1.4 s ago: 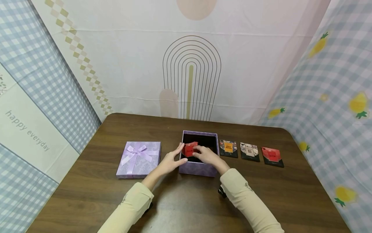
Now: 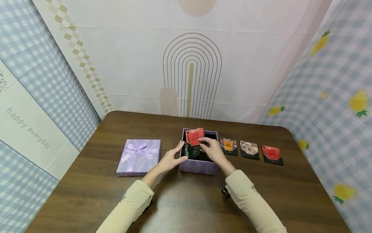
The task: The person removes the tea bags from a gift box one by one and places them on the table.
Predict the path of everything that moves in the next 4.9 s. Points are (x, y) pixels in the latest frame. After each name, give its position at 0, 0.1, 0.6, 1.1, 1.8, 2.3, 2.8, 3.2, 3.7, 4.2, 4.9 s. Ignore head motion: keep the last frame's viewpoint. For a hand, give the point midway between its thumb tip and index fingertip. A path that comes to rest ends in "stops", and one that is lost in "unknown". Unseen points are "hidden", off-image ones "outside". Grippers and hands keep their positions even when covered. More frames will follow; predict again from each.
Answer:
red tea bag packet: (195, 139) (198, 138) (227, 138) (235, 159) (232, 168) (230, 167) (229, 167) (229, 167) (231, 165) stops
right hand: (201, 142) (203, 140) (233, 141) (242, 158) (238, 169) (237, 170) (238, 171) (238, 166) (230, 151) (215, 141) (198, 139)

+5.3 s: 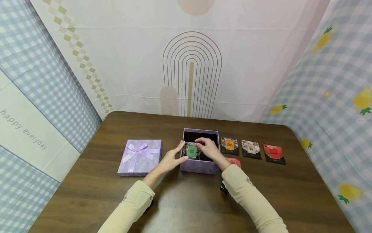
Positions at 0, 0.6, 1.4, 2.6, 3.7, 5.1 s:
green tea bag packet: (192, 151) (192, 151) (190, 147) (203, 137) (233, 143) (256, 170)
right hand: (197, 143) (195, 148) (192, 149) (208, 137) (238, 144) (261, 170)

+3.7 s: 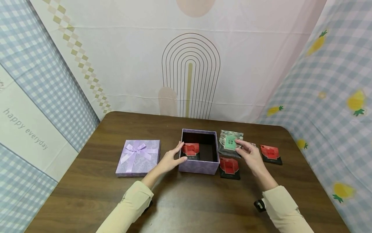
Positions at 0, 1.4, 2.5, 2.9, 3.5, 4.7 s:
green tea bag packet: (231, 143) (253, 170) stops
right hand: (236, 144) (258, 170) (254, 162) (241, 152) (217, 141) (196, 146)

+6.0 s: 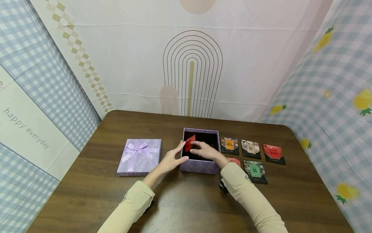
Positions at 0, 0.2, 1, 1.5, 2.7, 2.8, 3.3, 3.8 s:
red tea bag packet: (190, 145) (190, 145) (195, 138) (202, 138) (238, 148) (241, 150) (265, 164) (278, 174)
right hand: (192, 147) (192, 146) (200, 139) (208, 139) (247, 149) (249, 150) (272, 163) (284, 174)

